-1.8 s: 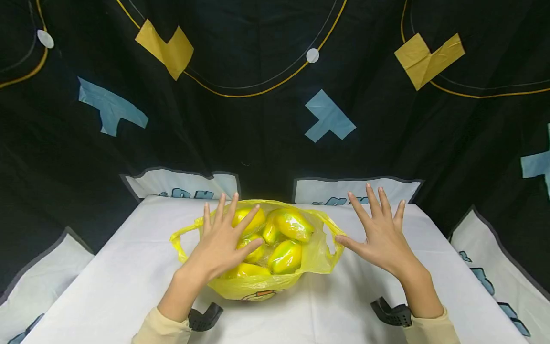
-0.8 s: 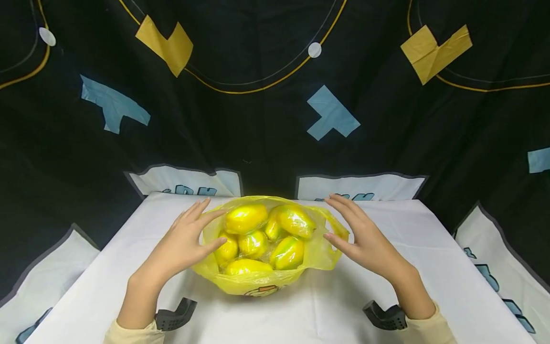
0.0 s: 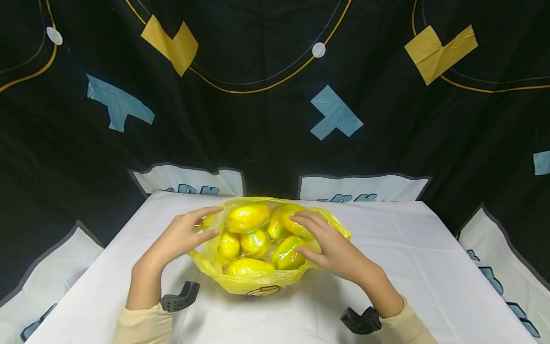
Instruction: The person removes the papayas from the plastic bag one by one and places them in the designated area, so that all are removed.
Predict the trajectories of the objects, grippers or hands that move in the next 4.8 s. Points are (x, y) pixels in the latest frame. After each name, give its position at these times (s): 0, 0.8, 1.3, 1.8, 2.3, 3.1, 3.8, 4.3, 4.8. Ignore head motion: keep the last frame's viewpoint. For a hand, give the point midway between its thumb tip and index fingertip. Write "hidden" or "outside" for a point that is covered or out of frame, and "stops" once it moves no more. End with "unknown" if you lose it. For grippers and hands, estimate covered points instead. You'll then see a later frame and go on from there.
plastic-wrapped yellow papaya: (251, 269) (251, 269) (251, 269) (250, 274) (250, 276) (252, 266) (267, 251) (284, 241) (300, 232)
right hand: (287, 234) (266, 242) (255, 256) (245, 272) (243, 273) (247, 264) (262, 249) (278, 241) (294, 234)

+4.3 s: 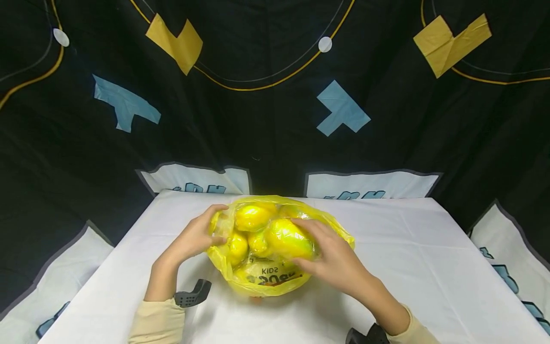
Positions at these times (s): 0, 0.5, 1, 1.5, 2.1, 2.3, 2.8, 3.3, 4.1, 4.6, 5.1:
plastic-wrapped yellow papaya: (291, 240) (308, 231) (326, 220) (346, 210) (361, 209) (364, 208) (365, 211) (366, 218) (363, 226) (362, 230) (361, 232)
right hand: (285, 239) (301, 233) (320, 222) (342, 210) (355, 208) (358, 208) (360, 209) (359, 216) (357, 226) (356, 230) (356, 232)

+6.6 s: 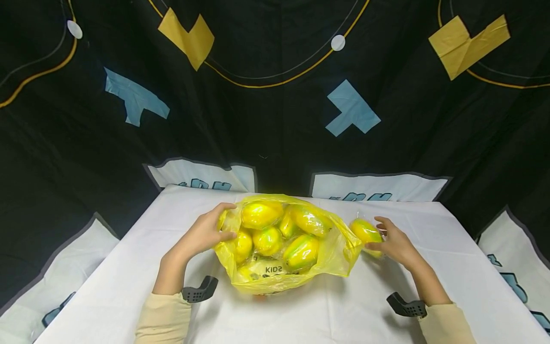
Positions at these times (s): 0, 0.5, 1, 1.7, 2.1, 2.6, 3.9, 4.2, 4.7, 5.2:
right hand: (362, 230) (363, 217) (351, 208) (314, 217) (298, 224) (282, 230) (265, 237) (262, 238) stops

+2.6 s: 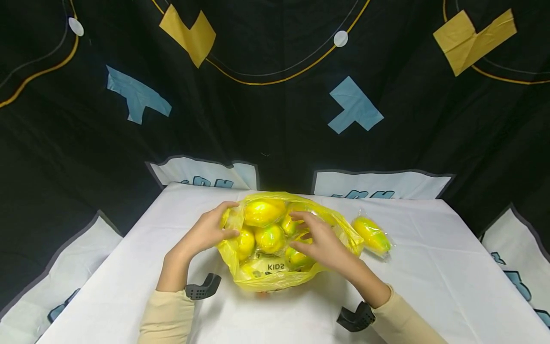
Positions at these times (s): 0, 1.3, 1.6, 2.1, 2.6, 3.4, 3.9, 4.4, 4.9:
plastic-wrapped yellow papaya: (271, 239) (270, 239) (269, 238) (269, 238) (268, 239) (269, 241) (271, 245) (275, 250) (279, 248)
right hand: (284, 228) (267, 235) (264, 236) (262, 237) (261, 237) (263, 239) (264, 242) (268, 246) (275, 247)

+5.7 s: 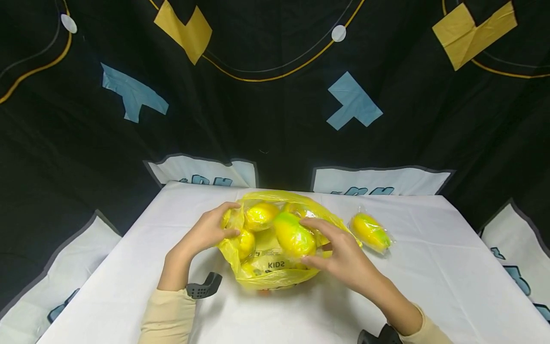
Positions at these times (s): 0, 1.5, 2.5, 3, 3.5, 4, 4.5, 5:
plastic-wrapped yellow papaya: (295, 235) (346, 212) (368, 203) (383, 205) (393, 209) (398, 218) (399, 224) (399, 227)
right hand: (293, 240) (346, 218) (366, 208) (379, 209) (387, 213) (392, 219) (393, 224) (394, 228)

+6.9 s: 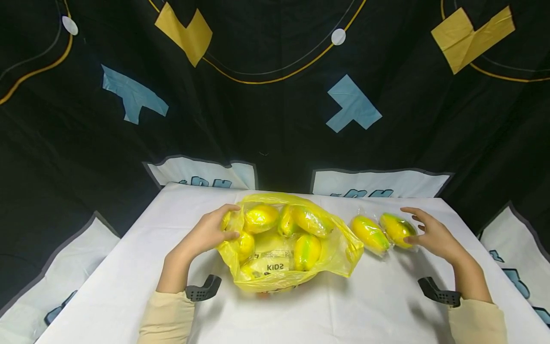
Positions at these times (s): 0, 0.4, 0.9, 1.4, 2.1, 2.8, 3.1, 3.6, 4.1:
right hand: (393, 224) (390, 216) (378, 213) (362, 211) (313, 228) (293, 242) (292, 246) (293, 247) (287, 254)

